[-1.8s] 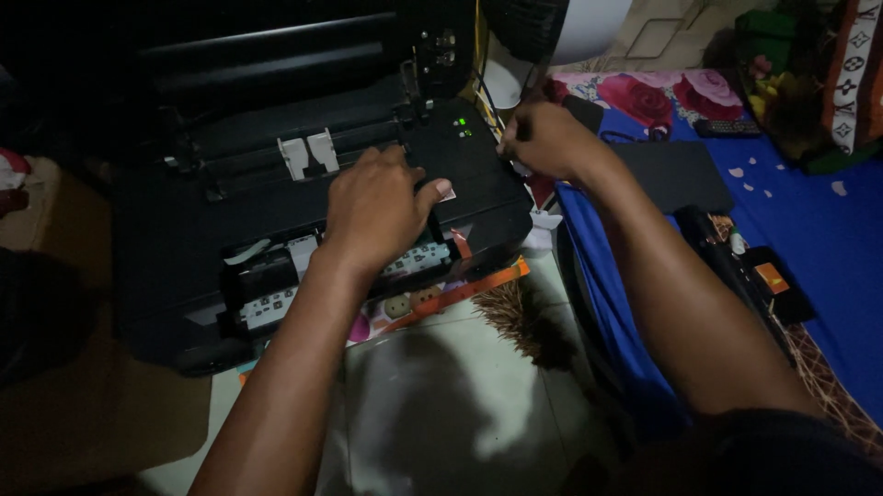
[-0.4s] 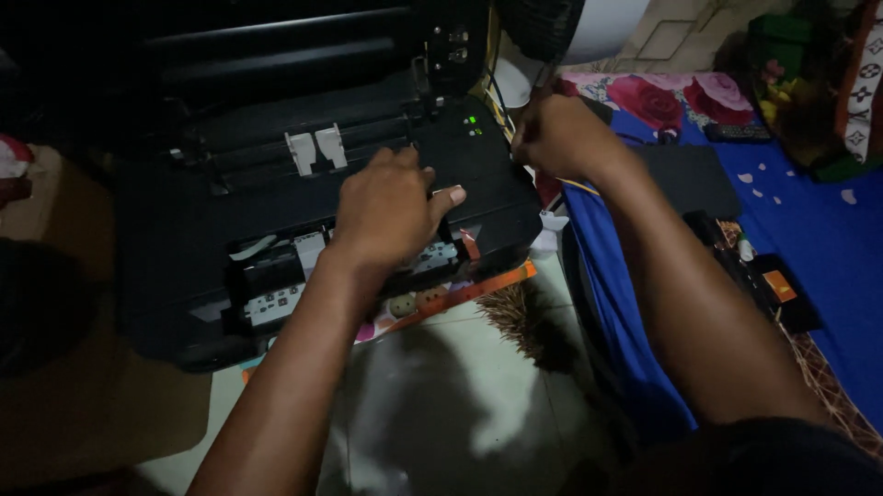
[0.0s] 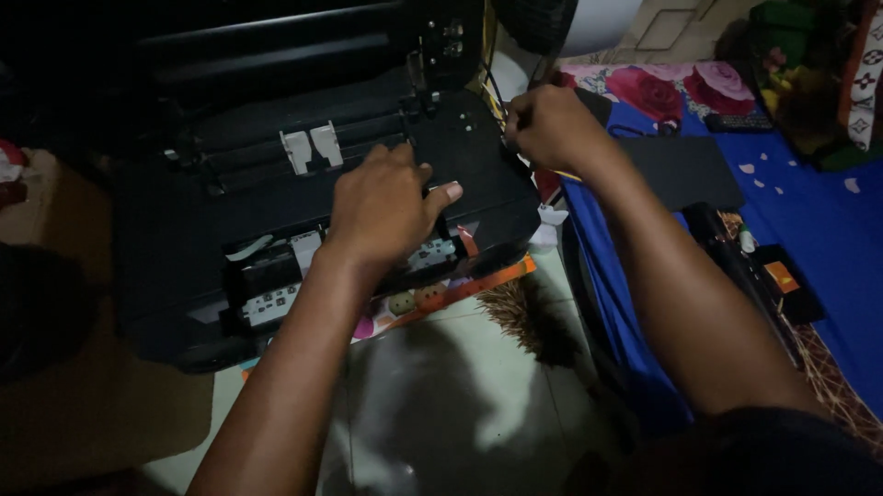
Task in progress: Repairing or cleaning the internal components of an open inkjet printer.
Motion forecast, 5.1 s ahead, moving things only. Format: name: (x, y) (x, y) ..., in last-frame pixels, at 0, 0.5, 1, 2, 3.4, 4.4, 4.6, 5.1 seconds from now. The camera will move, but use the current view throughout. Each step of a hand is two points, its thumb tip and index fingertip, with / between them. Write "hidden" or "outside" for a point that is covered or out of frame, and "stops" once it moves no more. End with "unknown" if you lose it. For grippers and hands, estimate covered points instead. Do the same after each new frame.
small white tissue: (506, 138) (509, 140) (511, 142) (490, 114) (490, 122) (492, 110) (489, 129) (483, 126)
left hand: (460, 193)/(425, 183) (459, 192)/(424, 184) (458, 190)/(423, 182) (458, 191)/(425, 176) (456, 192)/(425, 173) (450, 167)/(435, 159) (466, 143)/(456, 124) (461, 140)/(461, 144)
right hand: (515, 127)/(514, 123) (563, 189)/(544, 186) (516, 139)/(517, 135) (501, 111)/(503, 108) (491, 121)/(501, 127) (495, 105)/(485, 104) (483, 116)/(467, 112) (487, 117)/(467, 110)

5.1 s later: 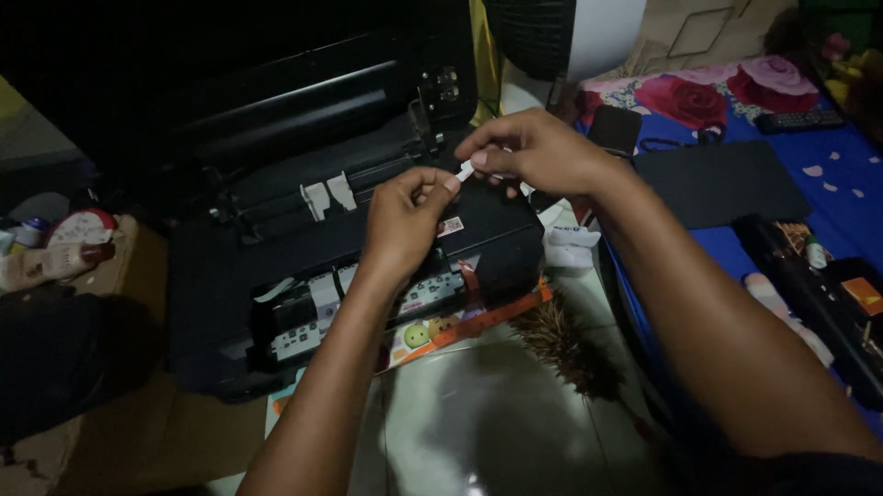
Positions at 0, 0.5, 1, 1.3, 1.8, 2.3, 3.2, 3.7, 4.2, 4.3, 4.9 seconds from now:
small white tissue: (476, 168) (474, 157) (460, 172) (460, 186) (462, 170) (423, 171) (483, 199) (522, 188) (494, 191) (489, 186) (512, 184)
left hand: (454, 184)/(457, 186) (434, 173)/(445, 171) (436, 169)/(444, 164) (434, 168)/(433, 163) (429, 169)/(431, 168) (416, 169)/(425, 179) (441, 179)/(441, 177) (462, 209)/(446, 214) (473, 212)/(442, 222) stops
right hand: (477, 160)/(461, 155) (460, 166)/(448, 162) (454, 160)/(449, 154) (446, 170)/(443, 165) (443, 182)/(446, 166) (435, 178)/(439, 167) (470, 166)/(473, 159) (514, 158)/(527, 157) (493, 163)/(512, 154) (495, 160)/(512, 150) (511, 150)/(522, 145)

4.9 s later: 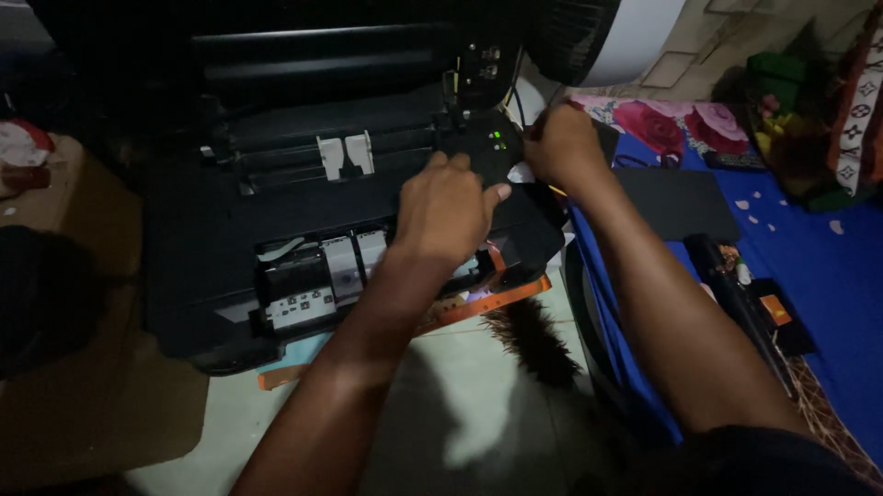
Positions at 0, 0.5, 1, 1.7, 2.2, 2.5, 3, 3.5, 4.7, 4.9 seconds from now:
small white tissue: (521, 172) (523, 173) (540, 170) (508, 146) (498, 129) (498, 129) (498, 128) (498, 126) (134, 211) (122, 251)
left hand: (508, 191)/(467, 195) (508, 189)/(470, 198) (508, 191)/(475, 202) (507, 192)/(472, 201) (509, 195)/(474, 198) (509, 197)/(471, 197) (508, 197)/(474, 195) (504, 197)/(474, 193) (108, 159)/(136, 159) (101, 154)/(139, 163)
right hand: (528, 138)/(537, 135) (535, 135)/(542, 133) (543, 146)/(539, 146) (513, 118)/(519, 114) (505, 126)/(500, 113) (519, 133)/(505, 119) (517, 130)/(501, 112) (507, 126)/(503, 111) (137, 206)/(118, 192) (130, 235)/(100, 217)

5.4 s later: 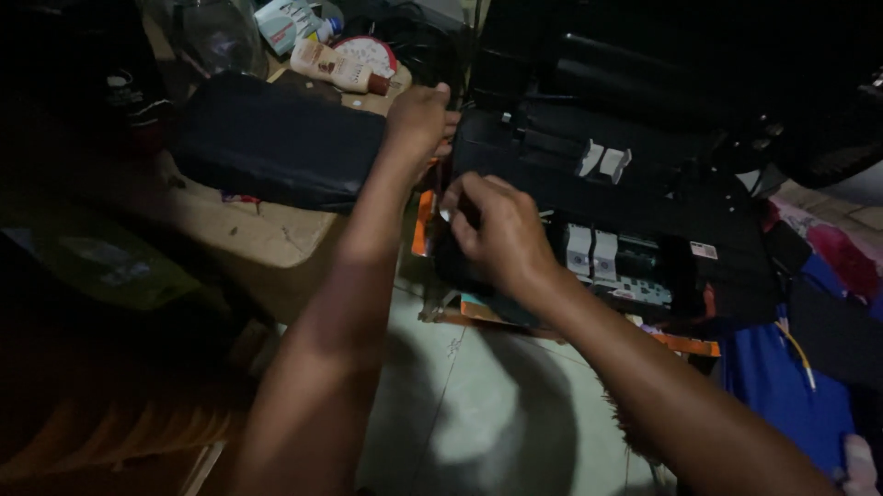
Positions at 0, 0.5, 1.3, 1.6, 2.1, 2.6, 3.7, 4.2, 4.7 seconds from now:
small white tissue: (446, 214) (452, 239) (481, 163) (482, 160) (494, 161) (484, 156) hidden (596, 114) (539, 108)
left hand: (447, 86)/(452, 96) (456, 93)/(452, 99) (449, 81)/(448, 99) (455, 83)/(449, 98) (458, 85)/(448, 92) (443, 75)/(438, 89) (441, 67)/(435, 74) (460, 65)/(448, 77) (466, 64)/(455, 82)
right hand: (461, 212)/(457, 198) (470, 238)/(466, 227) (487, 145)/(492, 132) (497, 150)/(499, 138) (509, 160)/(515, 147) (501, 147)/(502, 130) (502, 122)/(495, 103) (608, 115)/(609, 106) (546, 108)/(549, 84)

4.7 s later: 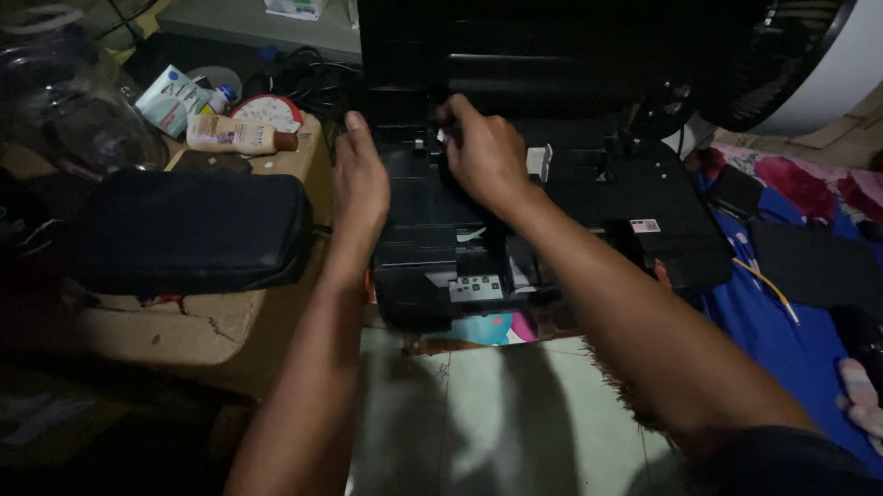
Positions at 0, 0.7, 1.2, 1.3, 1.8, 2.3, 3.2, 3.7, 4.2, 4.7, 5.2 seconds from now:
small white tissue: (441, 135) (456, 131) (449, 141) (448, 142) (446, 147) (442, 153) (449, 152) (458, 145) (442, 182) (449, 171) (456, 160)
left hand: (350, 114)/(355, 129) (353, 119)/(355, 129) (371, 121)/(358, 121) stops
right hand: (449, 134)/(444, 110) (472, 139)/(469, 106) (468, 157)/(457, 127) (470, 157)/(461, 123) (470, 144)/(454, 123) (448, 148)/(443, 143) (470, 152)/(463, 138) (485, 167)/(470, 147) (463, 174)/(464, 166) (479, 162)/(472, 161) (475, 144)/(477, 135)

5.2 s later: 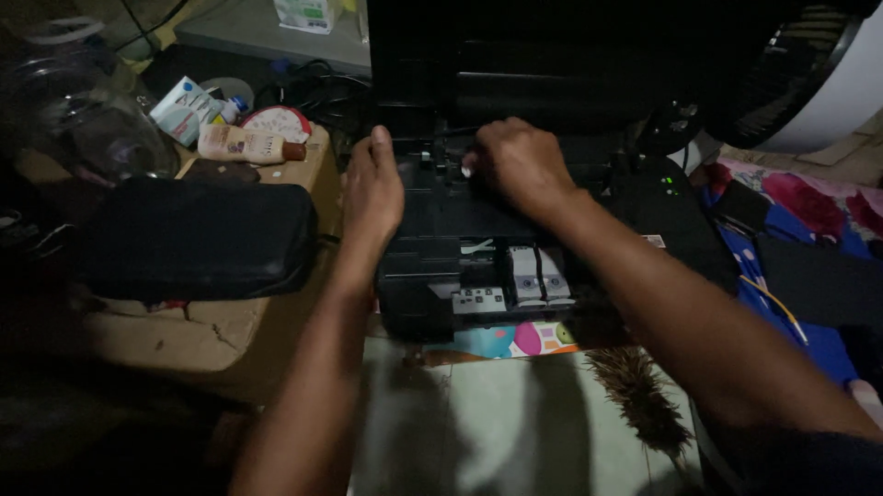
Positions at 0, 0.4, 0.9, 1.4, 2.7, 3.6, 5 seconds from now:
small white tissue: (466, 171) (455, 185) hidden hidden hidden (570, 184) (614, 154)
right hand: (485, 156)/(488, 147) (464, 187)/(458, 167) (484, 169)/(485, 167) (607, 168)/(611, 154) (586, 179)/(582, 170) (577, 187)/(604, 178) (628, 155)/(631, 147)

